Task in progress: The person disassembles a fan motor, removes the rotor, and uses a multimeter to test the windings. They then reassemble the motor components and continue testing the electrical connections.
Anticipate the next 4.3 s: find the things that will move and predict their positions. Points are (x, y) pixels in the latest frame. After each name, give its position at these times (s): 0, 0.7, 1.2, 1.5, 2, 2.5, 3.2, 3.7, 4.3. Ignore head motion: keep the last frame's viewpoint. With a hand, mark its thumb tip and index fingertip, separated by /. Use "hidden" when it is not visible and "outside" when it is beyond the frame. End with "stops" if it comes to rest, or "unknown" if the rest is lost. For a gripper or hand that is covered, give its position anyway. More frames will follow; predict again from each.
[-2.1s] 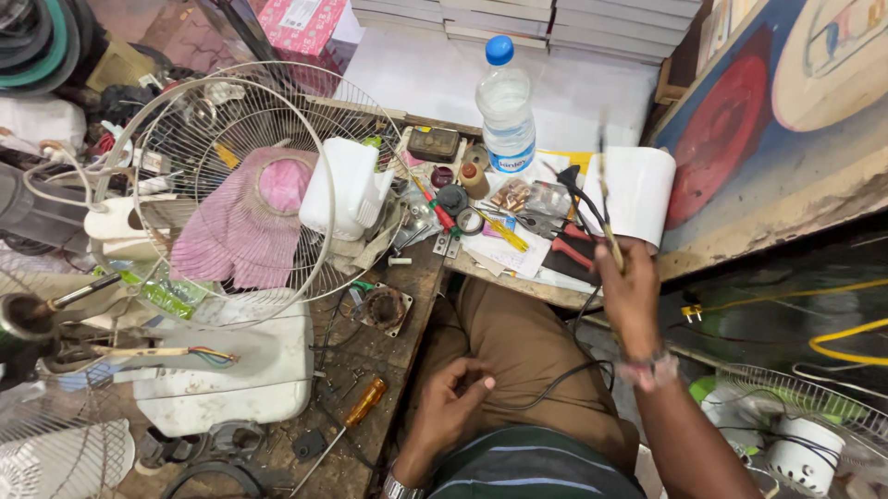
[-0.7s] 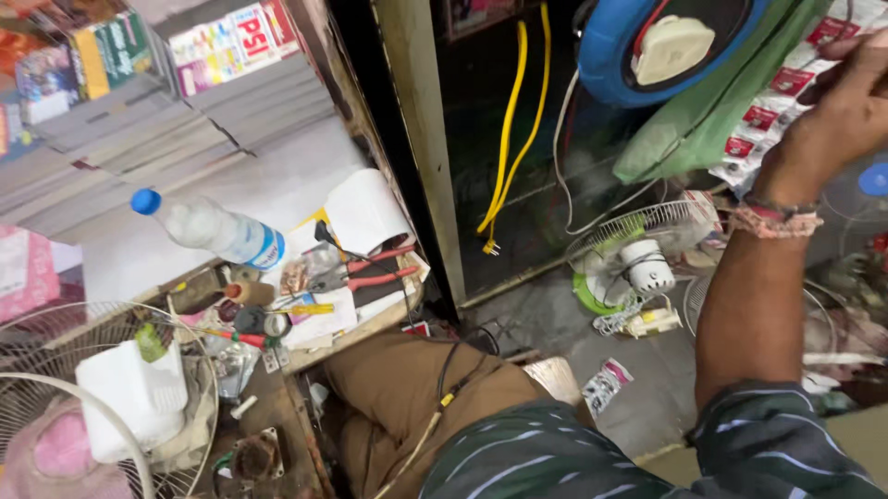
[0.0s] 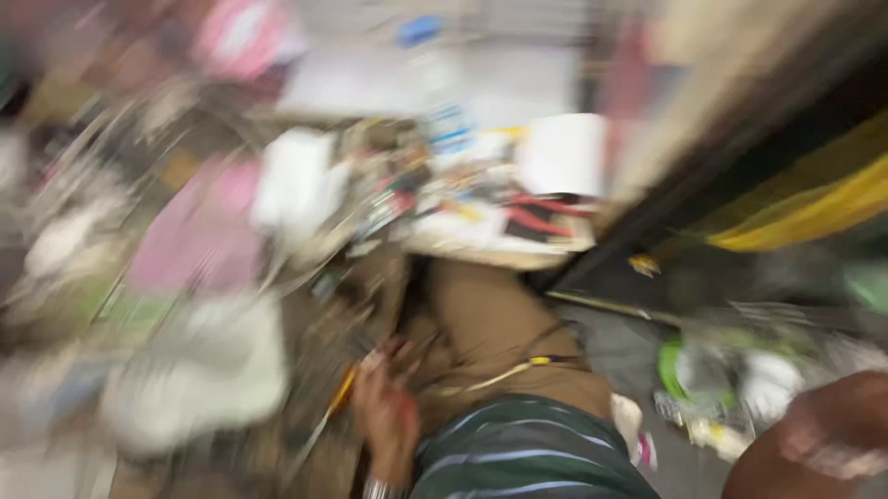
black test probe with wire lead: hidden (342, 328) (357, 317) (340, 326) (338, 329) (344, 322) (337, 330) stops
black test probe with wire lead: hidden (409, 253) (389, 290) (390, 283) (376, 288) (375, 281) (365, 298) (362, 310) (384, 280)
left hand: (378, 359)/(383, 345) (370, 344)/(378, 326) (370, 338)/(385, 324) (356, 343)/(371, 328) (354, 346)/(368, 331) (359, 342)/(373, 328) (351, 346)/(365, 332) stops

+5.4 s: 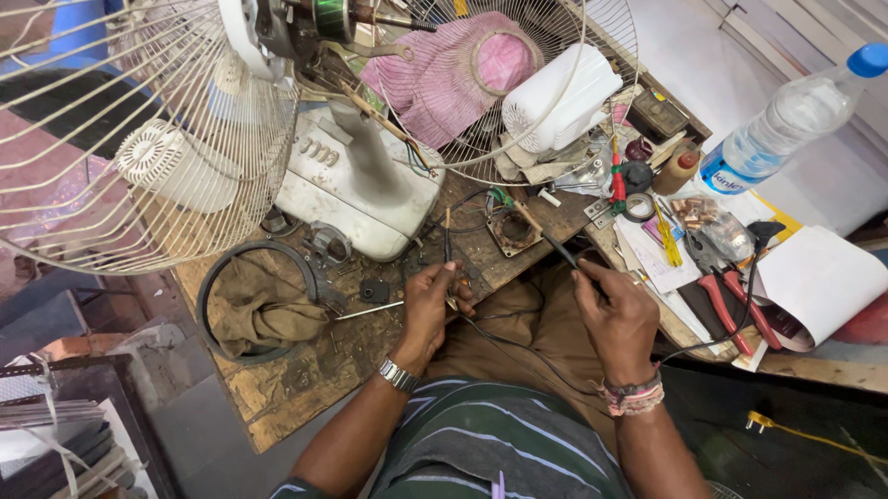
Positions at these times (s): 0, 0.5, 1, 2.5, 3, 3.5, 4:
black test probe with wire lead: (448, 241) (447, 242) (447, 241) (448, 243) (447, 243) (448, 242) (483, 238)
left hand: (451, 263)/(465, 264) (449, 264)/(463, 265) (449, 265)/(463, 264) (451, 265)/(464, 267) (451, 266)/(464, 267) (453, 264)/(465, 264) (483, 264)/(495, 269)

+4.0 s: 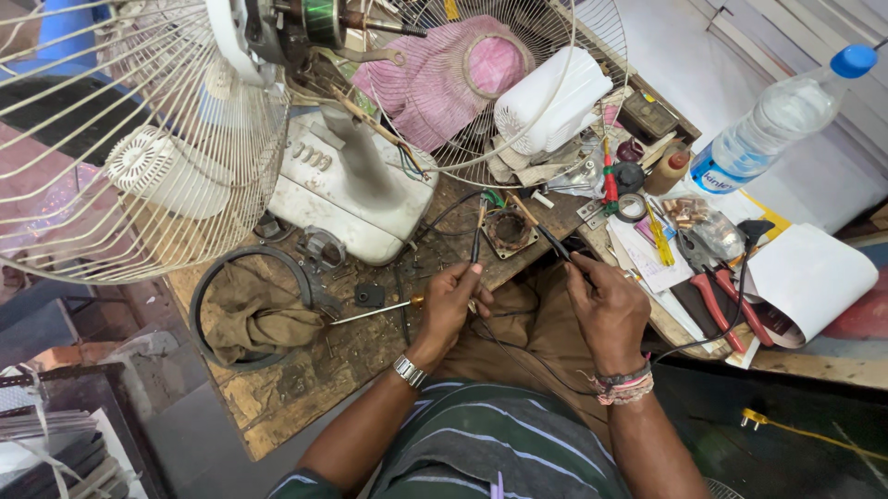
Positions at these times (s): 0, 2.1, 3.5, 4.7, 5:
black test probe with wire lead: (477, 240) hidden (444, 258) stops
black test probe with wire lead: (545, 234) hidden (498, 247) (538, 244) (539, 235)
left hand: (478, 266)/(490, 270) (411, 244)/(419, 253) (446, 282)/(461, 285) stops
right hand: (569, 266)/(577, 256) (519, 276)/(524, 267) (523, 280)/(528, 268) (559, 278)/(565, 266) (560, 268)/(568, 256)

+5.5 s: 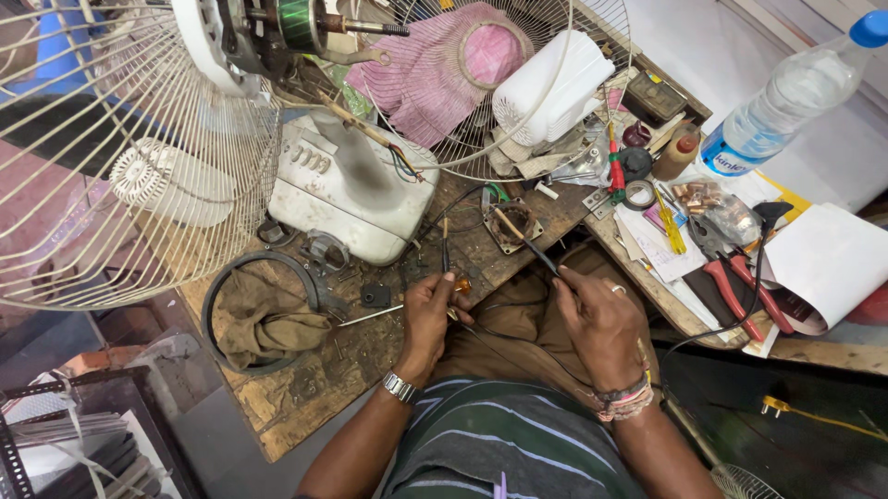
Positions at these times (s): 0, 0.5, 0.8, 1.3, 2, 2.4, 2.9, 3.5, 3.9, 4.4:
black test probe with wire lead: (445, 251) (444, 251) (447, 251) (445, 251) (452, 269) (465, 254) (460, 255) (455, 250) (448, 252) (447, 252)
black test probe with wire lead: (531, 245) (532, 246) (534, 246) (535, 247) (607, 234) (537, 254) (527, 250) stops
left hand: (450, 274)/(464, 282) (449, 274)/(464, 276) (449, 275)/(464, 277) (447, 275)/(462, 274) (473, 297)/(479, 306) (474, 284)/(483, 293) (469, 281)/(476, 291) (464, 276)/(471, 288) stops
right hand: (555, 283)/(561, 271) (557, 284)/(564, 272) (558, 284)/(564, 272) (559, 285)/(565, 272) (616, 292)/(627, 273) (568, 296)/(577, 284) (552, 286)/(559, 274) stops

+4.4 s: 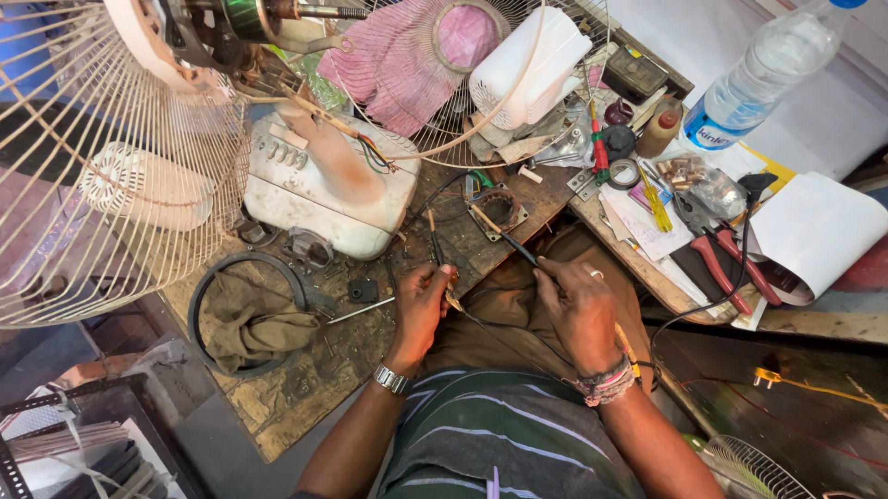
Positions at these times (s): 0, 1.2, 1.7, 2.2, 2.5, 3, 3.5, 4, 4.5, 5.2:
black test probe with wire lead: (434, 243) (459, 230) (452, 231) (474, 228) (484, 225) (470, 220) (465, 222) (451, 231) (441, 243) (440, 247)
left hand: (446, 267)/(456, 275) (467, 257)/(466, 278) (462, 255)/(463, 275) (482, 254)/(479, 275) (490, 249)/(492, 266) (479, 244)/(481, 261) (472, 251)/(473, 271) (462, 255)/(465, 274) (451, 269)/(460, 282) (452, 273)/(460, 281)

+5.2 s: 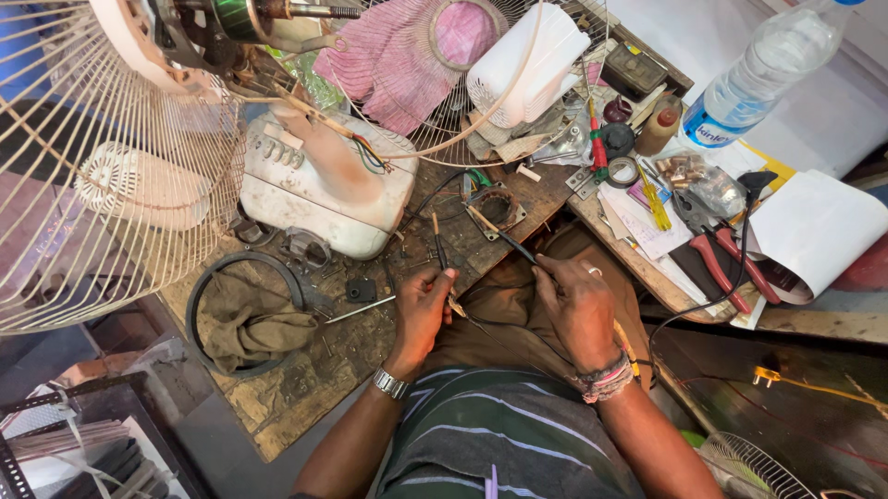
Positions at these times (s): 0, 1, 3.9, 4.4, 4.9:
black test probe with wire lead: (438, 245) (430, 243) (659, 281) (760, 197) (760, 197)
black test probe with wire lead: (508, 238) (506, 240) (648, 304) (769, 214) (769, 214)
left hand: (450, 272)/(459, 279) (443, 267)/(452, 275) (622, 274)/(598, 274) (617, 274)/(617, 244) (500, 246)/(438, 183)

